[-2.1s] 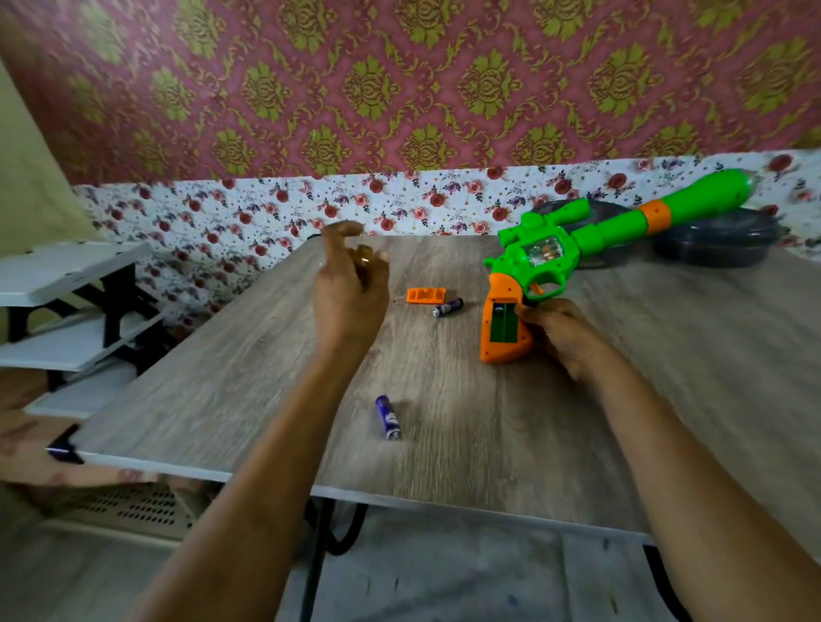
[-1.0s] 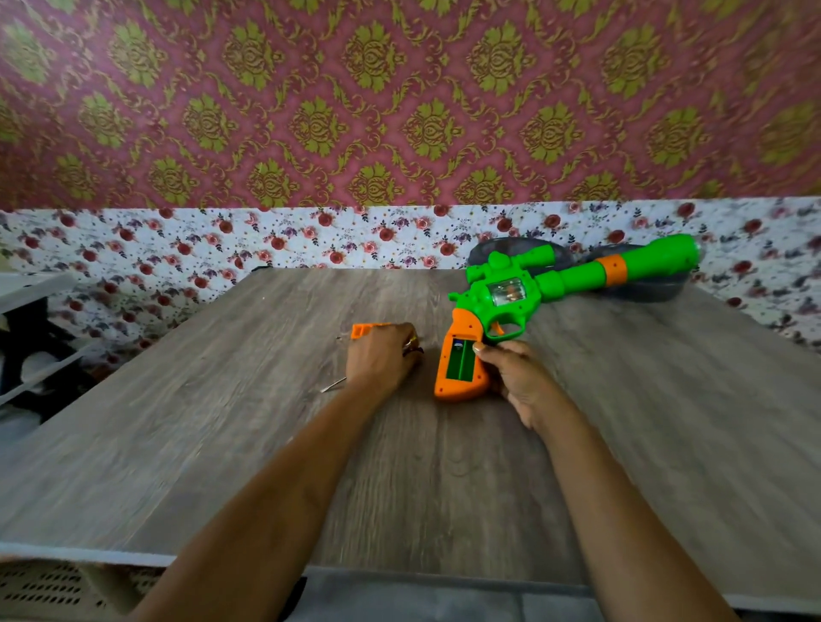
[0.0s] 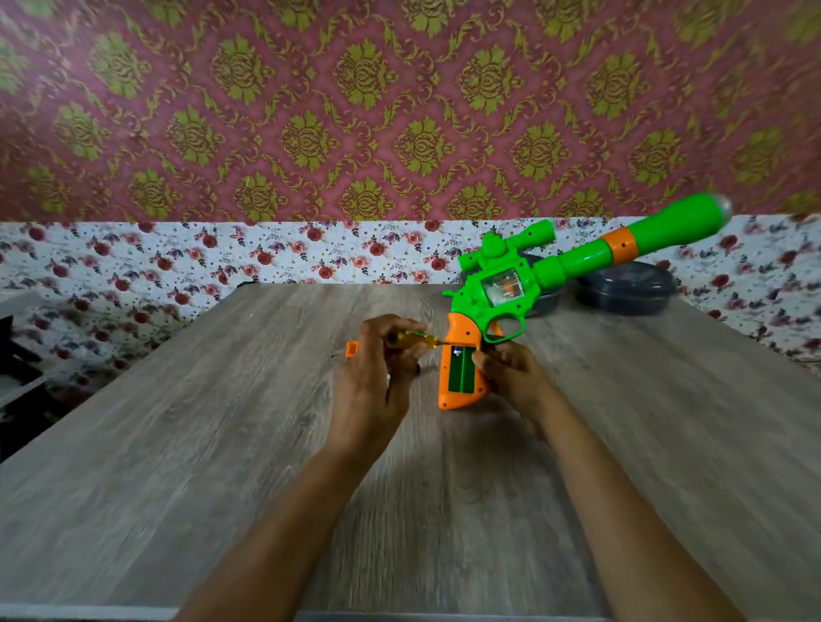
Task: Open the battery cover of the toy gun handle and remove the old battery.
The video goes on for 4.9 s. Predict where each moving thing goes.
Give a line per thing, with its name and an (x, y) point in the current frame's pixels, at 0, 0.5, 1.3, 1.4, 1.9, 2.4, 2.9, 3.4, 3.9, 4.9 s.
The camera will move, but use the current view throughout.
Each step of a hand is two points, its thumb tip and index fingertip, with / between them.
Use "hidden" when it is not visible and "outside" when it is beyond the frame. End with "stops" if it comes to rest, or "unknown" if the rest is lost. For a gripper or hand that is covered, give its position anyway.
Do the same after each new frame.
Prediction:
green and orange toy gun: (521, 282) (520, 284) (518, 283) (516, 283) (514, 284) (511, 287) (508, 268) (366, 305) (437, 271) (519, 288)
yellow screwdriver: (423, 339) (444, 365) (422, 346) (424, 346) (426, 347) (393, 354) (345, 382) (424, 460) (384, 443) (311, 412)
purple battery: hidden hidden (451, 369) (450, 370) (449, 371) (446, 372) (443, 361) (434, 366) (425, 372) (409, 370)
left hand: (418, 342)/(408, 323) (449, 370)/(450, 350) (410, 344)/(408, 327) (413, 346)/(413, 328) (417, 349)/(428, 336) (360, 346)/(366, 346) (359, 348)/(354, 357) (425, 367)/(441, 368) (425, 375)/(424, 361) (398, 343)/(394, 338)
right hand: (473, 358)/(465, 359) (470, 356)/(460, 357) (468, 355)/(466, 359) (466, 355)/(464, 359) (466, 357)/(461, 360) (462, 359)/(451, 350) (459, 346)/(448, 332) (430, 364)/(414, 313) (461, 347)/(463, 315) (469, 348)/(467, 353)

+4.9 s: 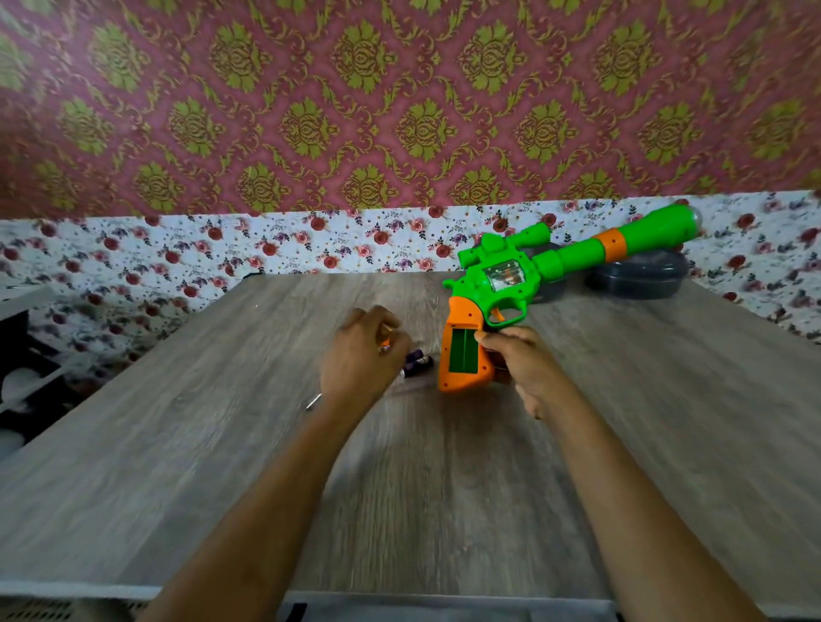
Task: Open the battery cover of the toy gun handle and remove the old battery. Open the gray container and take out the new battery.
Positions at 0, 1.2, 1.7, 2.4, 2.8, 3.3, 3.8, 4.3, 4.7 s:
green and orange toy gun: (523, 272) (492, 334) (475, 378) (478, 384) (467, 381) stops
yellow screwdriver: (316, 399) (260, 378) (255, 385) stops
small gray container: (639, 281) (639, 281) (639, 281) (639, 281) (639, 281) (639, 281) (658, 290) (789, 412) outside
small gray lid: (641, 263) (641, 263) (641, 263) (641, 263) (641, 263) (641, 263) (664, 263) outside outside
left hand: (400, 329)/(397, 325) (252, 386)/(234, 376) (415, 438)/(417, 395) (411, 438)/(408, 409) (573, 346)/(573, 331) (647, 300)/(644, 255) (646, 302)/(649, 273) (814, 409)/outside outside
right hand: (472, 333)/(470, 339) (453, 410)/(442, 408) (447, 444)/(431, 442) (471, 437)/(484, 451) (675, 362)/(677, 345) (722, 352)/(754, 322) (714, 354)/(749, 327) outside outside

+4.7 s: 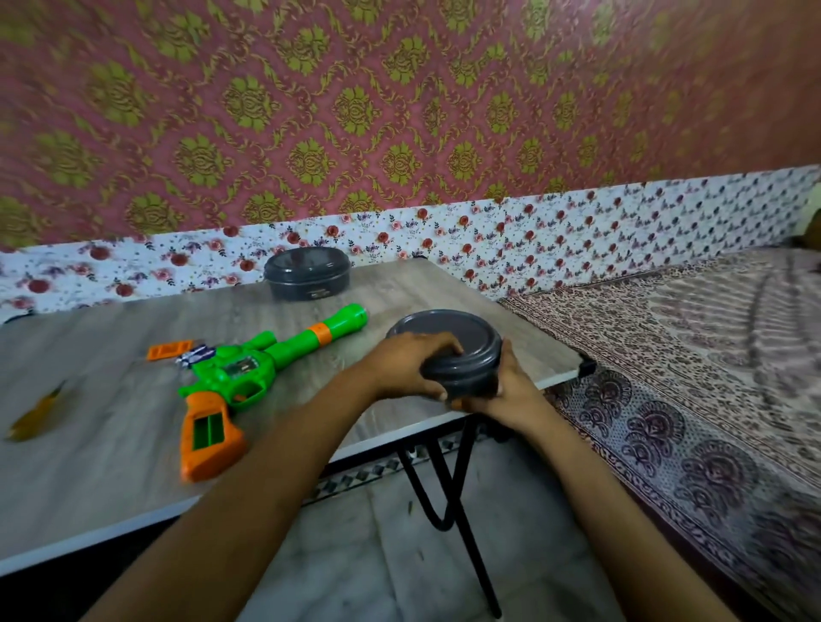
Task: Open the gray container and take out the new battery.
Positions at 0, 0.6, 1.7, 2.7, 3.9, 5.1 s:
purple battery: (199, 358) (199, 358) (199, 358) (199, 358) hidden (436, 344)
purple battery: (196, 354) (196, 354) (196, 354) (196, 354) (212, 362) (453, 337)
small gray lid: (446, 336) (456, 337) (418, 298) (423, 307) stops
left hand: (451, 397)/(459, 351) (448, 375)/(466, 343) (396, 301)/(389, 292) (162, 309)/(162, 312) (183, 357)/(182, 353) (426, 349)/(420, 343)
right hand: (452, 406)/(496, 336) (432, 403)/(482, 338) (480, 340)/(492, 323) (264, 311)/(265, 302) (217, 354)/(224, 342) (459, 333)/(464, 329)

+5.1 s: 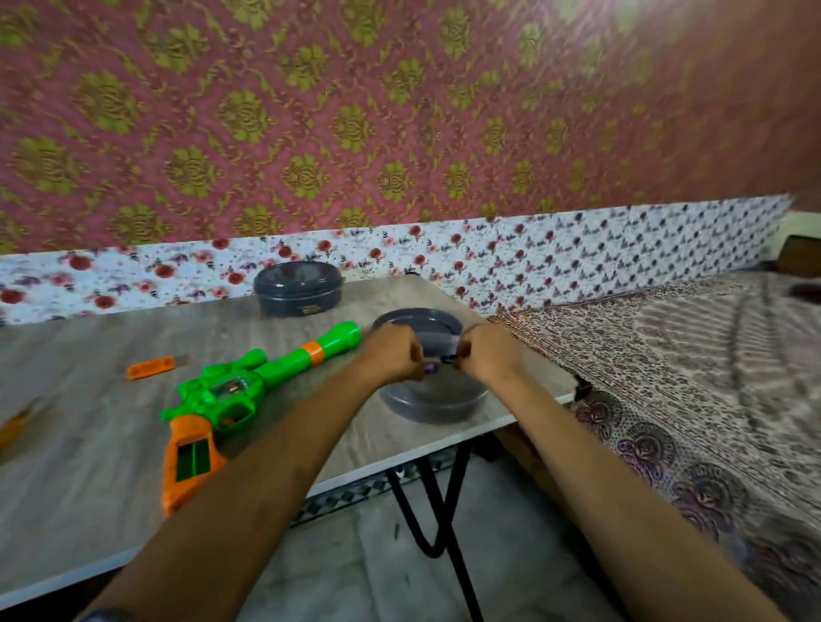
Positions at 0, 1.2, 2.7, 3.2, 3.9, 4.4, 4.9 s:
purple battery: (432, 365) (426, 394) hidden hidden hidden hidden hidden
purple battery: (449, 359) (456, 387) hidden hidden hidden hidden hidden
small gray container: (434, 389) (432, 382) (438, 395) (437, 394) (433, 364) (407, 298) (386, 279)
small gray lid: (418, 324) (422, 323) (439, 357) (438, 358) (435, 331) (409, 277) (387, 263)
left hand: (422, 371)/(416, 365) (392, 335)/(395, 333) (404, 345)/(393, 349) (403, 342)/(389, 341) (416, 354)/(418, 338) (384, 290)/(391, 280) (359, 268)/(366, 256)
right hand: (456, 355)/(460, 350) (486, 348)/(474, 344) (478, 350)/(477, 352) (479, 347)/(481, 340) (450, 364)/(458, 331) (417, 296)/(424, 279) (400, 277)/(409, 259)

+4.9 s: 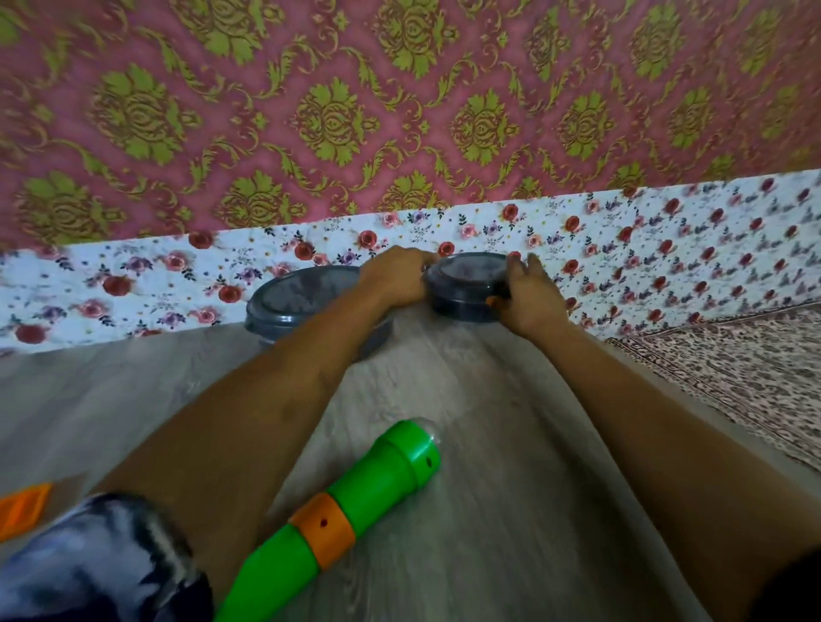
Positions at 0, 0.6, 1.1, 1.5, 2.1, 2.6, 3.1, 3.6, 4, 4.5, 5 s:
large gray container: (301, 331) (328, 342) (489, 394) (711, 586) hidden hidden hidden outside outside outside outside
large gray lid: (305, 294) (326, 296) (484, 337) (698, 466) hidden outside outside outside (600, 312) (510, 366) (587, 400)
left hand: (425, 281)/(436, 258) (308, 303)/(292, 308) (430, 339)/(417, 339) (566, 442)/(530, 430) outside outside outside outside (598, 341)/(551, 300) (479, 366)/(439, 351) (554, 415)/(557, 425)
right hand: (496, 294)/(510, 262) (377, 292)/(391, 305) (547, 339)/(556, 354) (801, 475)/(764, 486) unknown

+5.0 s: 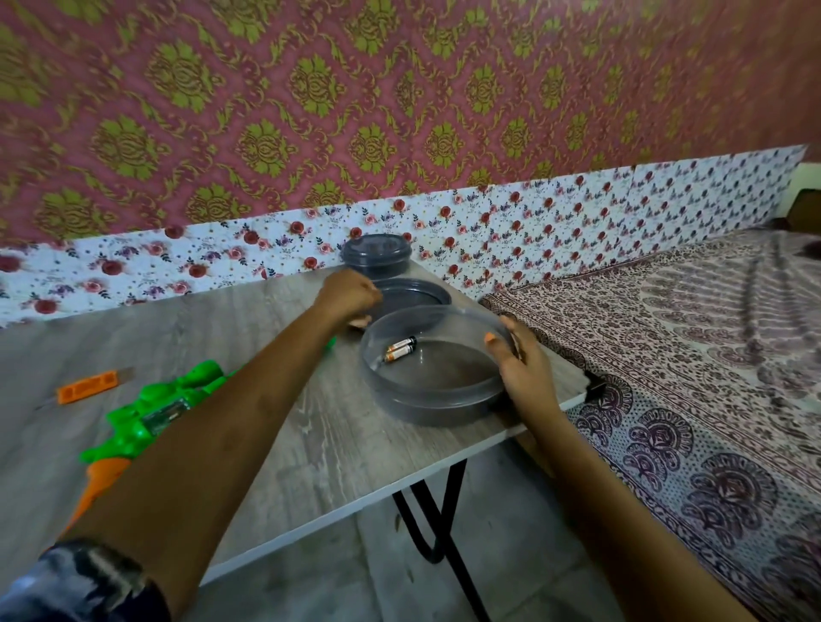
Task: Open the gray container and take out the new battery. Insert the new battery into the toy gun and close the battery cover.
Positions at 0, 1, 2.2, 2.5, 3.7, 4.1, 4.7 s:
pair of white and orange batteries: (400, 349) (416, 349) (418, 344) (402, 305) (148, 377) (153, 394) (166, 388)
single white and orange battery: hidden hidden hidden (444, 324) hidden (177, 408) (176, 392)
left hand: (378, 300)/(380, 304) (410, 343)/(403, 336) (410, 341)/(401, 330) (404, 321)/(403, 315) (126, 370)/(143, 358) (136, 385)/(155, 371) (142, 393)/(129, 379)
right hand: (485, 334)/(494, 317) (472, 373)/(459, 374) (462, 375)/(461, 363) (440, 323)/(434, 311) (131, 394)/(131, 410) (143, 384)/(132, 391) (157, 396)/(137, 401)

